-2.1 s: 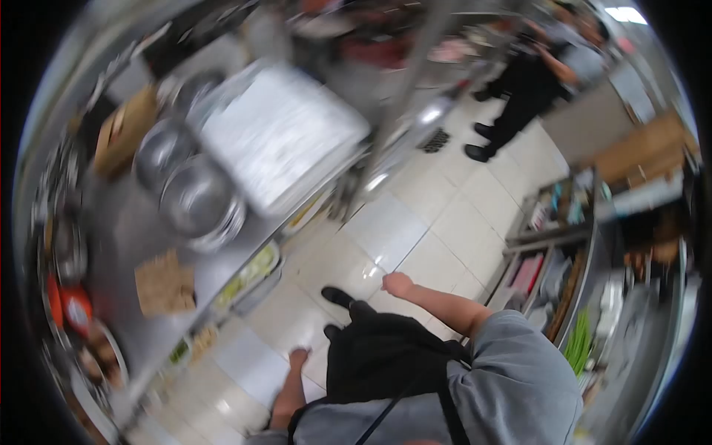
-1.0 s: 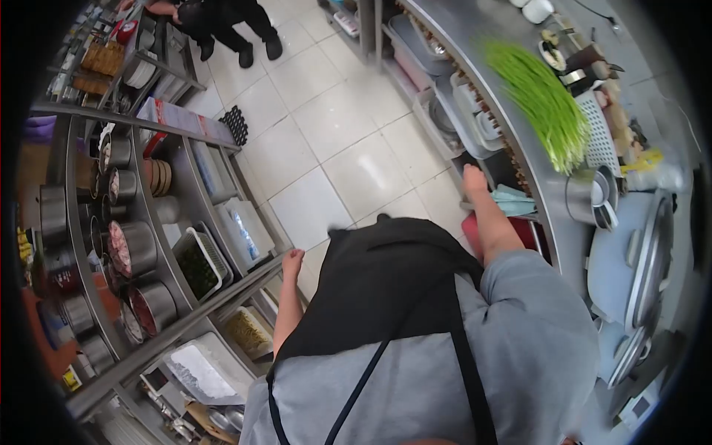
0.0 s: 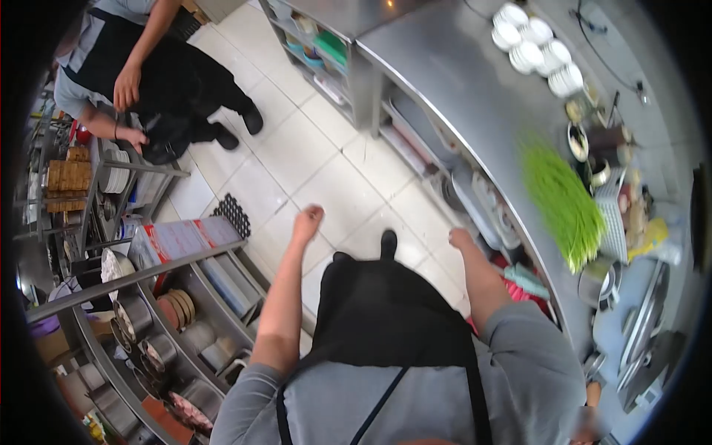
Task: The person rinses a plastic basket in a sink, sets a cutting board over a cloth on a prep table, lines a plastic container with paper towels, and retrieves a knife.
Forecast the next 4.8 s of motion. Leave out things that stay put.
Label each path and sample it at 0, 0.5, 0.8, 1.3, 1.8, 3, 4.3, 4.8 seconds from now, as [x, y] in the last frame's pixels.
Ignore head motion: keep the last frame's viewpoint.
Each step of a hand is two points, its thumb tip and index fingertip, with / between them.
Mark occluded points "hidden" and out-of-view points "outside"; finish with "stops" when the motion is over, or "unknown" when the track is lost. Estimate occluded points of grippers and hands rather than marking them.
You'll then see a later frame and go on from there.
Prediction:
thin green onion scrap: hidden [363, 149] [363, 149] [363, 149] [367, 148] [320, 126] [353, 94] [414, 90]
left hand: [321, 211]/[319, 209] [281, 203]/[279, 206] [309, 167]/[308, 170] [318, 153]/[316, 155] [332, 179]/[330, 181] [316, 128]/[323, 127] [383, 102]/[387, 101] [434, 97]/[437, 99]
right hand: [453, 240]/[450, 238] [368, 178]/[366, 175] [354, 167]/[357, 165] [358, 161]/[361, 157] [364, 155]/[367, 150] [325, 127]/[320, 123] [598, 204]/[599, 195] [620, 208]/[625, 198]

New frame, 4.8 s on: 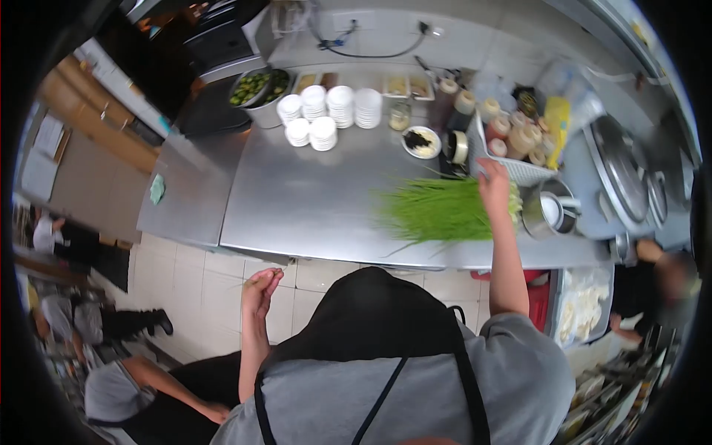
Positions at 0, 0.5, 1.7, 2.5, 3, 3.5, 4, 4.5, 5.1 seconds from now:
green cloth: [157, 189] [157, 189] [154, 191] [147, 199] [99, 202] [117, 204] [117, 203] [108, 223] [69, 263]
thin green onion scrap: [256, 281] [226, 333] [126, 315] [100, 260] [95, 279] [80, 251] [76, 245] [57, 281] hidden
left hand: [269, 273]/[273, 270] [235, 320]/[237, 316] [128, 315]/[128, 314] [101, 259]/[101, 258] [98, 279]/[98, 279] [81, 251]/[81, 251] [78, 241]/[78, 241] [59, 284]/[58, 283] [80, 273]/[81, 277]
right hand: [485, 173]/[480, 160] [289, 224]/[281, 221] [152, 188]/[150, 181] [143, 206]/[142, 196] [97, 198]/[98, 198] [115, 201]/[115, 203] [114, 199]/[115, 200] [106, 225]/[108, 222] [66, 260]/[68, 264]

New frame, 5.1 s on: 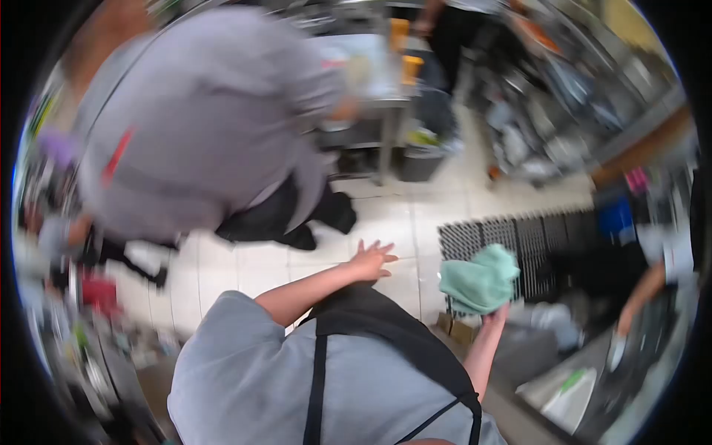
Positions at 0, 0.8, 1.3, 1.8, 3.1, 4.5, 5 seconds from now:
green cloth: [479, 279] [223, 324] [177, 330] [130, 311] [102, 367] [101, 355] [101, 355]
white plastic cutting board: hidden hidden hidden hidden hidden [132, 206] [117, 225]
left hand: [388, 277]/[396, 258] [190, 366]/[167, 357] [160, 364]/[150, 356] [107, 333]/[110, 333] [85, 363]/[90, 363] [111, 290]/[114, 292] [110, 284]/[112, 287]
right hand: [507, 281]/[494, 267] [191, 345]/[189, 339] [156, 348]/[157, 347] [112, 324]/[113, 323] [119, 252]/[121, 248] [128, 199]/[132, 198] [112, 239]/[114, 238]

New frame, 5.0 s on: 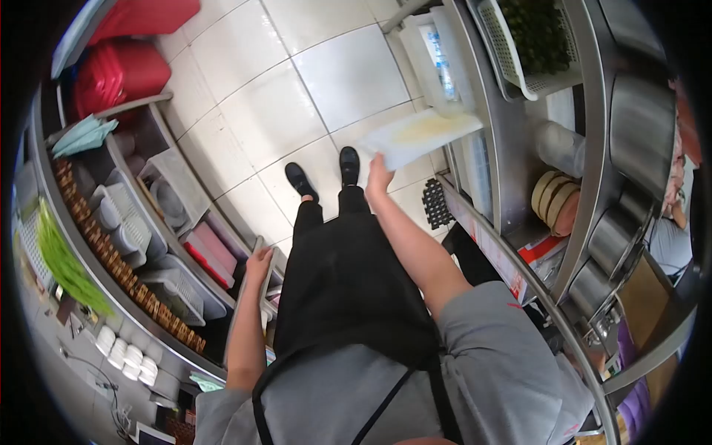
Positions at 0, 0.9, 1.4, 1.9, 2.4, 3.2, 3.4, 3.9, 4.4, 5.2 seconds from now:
green cloth: [207, 383] [207, 383] [207, 383] [207, 383] [205, 423] outside [214, 439] [162, 411] [151, 347] [151, 347]
white plastic cutting board: [423, 136] [179, 328] [159, 401] outside [271, 409] [247, 417] stops
left hand: [271, 253]/[268, 249] [188, 390]/[190, 381] outside/[201, 440] outside [296, 419]/[292, 414] outside outside outside [160, 389]/[166, 391] [166, 381]/[171, 389]
right hand: [378, 153]/[383, 152] [123, 272]/[112, 239] [116, 376]/[104, 378] [153, 378]/[150, 372] [191, 430]/[190, 429] outside [180, 444]/[182, 444] [116, 411]/[118, 407] [108, 357]/[101, 351] [147, 365]/[135, 367]

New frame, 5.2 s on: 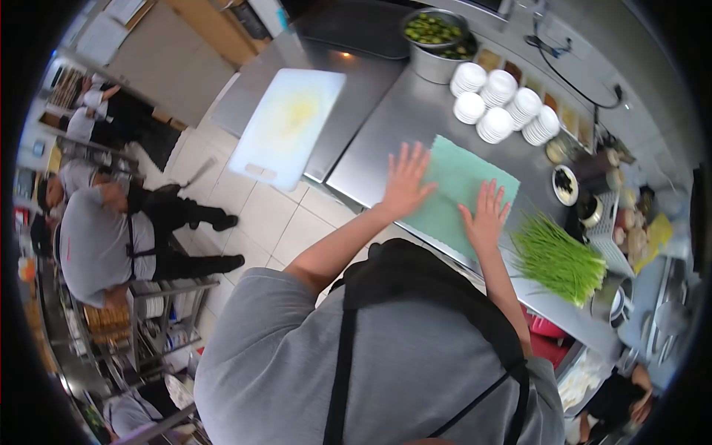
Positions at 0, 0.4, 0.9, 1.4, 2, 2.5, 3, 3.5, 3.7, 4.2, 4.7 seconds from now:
white plastic cutting board: [288, 126] [287, 126] [310, 136] [266, 158] [452, 197] stops
white paper order ticket: hidden hidden hidden hidden hidden outside outside outside outside outside [479, 90]
white paper order ticket: hidden hidden hidden hidden hidden outside outside outside outside outside [450, 119]
left hand: [432, 185]/[424, 154] [259, 174]/[264, 179] [306, 157]/[319, 156] [201, 202]/[201, 186] [387, 155]/[391, 149] [436, 193]/[438, 167] [436, 180]/[434, 151] outside outside outside [423, 89]/[451, 86]
right hand: [462, 206]/[487, 183] [465, 202]/[484, 180] [406, 143]/[396, 148] [453, 149]/[443, 149] [507, 246]/[517, 239] [477, 206]/[500, 189] [448, 189]/[474, 165] [446, 192]/[467, 169] [446, 191]/[467, 168] [449, 188]/[468, 167] [484, 110]/[492, 67]

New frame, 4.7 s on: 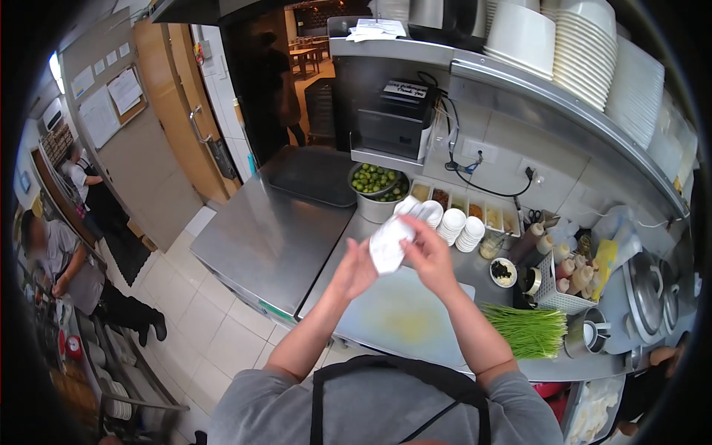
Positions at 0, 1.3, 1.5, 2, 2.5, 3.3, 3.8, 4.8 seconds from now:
white paper order ticket: [397, 234] [481, 111] [493, 137] [493, 137] hidden hidden hidden hidden
white paper order ticket: [386, 254] [281, 384] [330, 408] outside hidden hidden hidden hidden
left hand: [364, 240]/[383, 232] [276, 369]/[264, 361] [324, 402]/[319, 392] outside unknown
right hand: [402, 244]/[404, 216] [493, 109]/[500, 94] [462, 196]/[471, 178] outside unknown

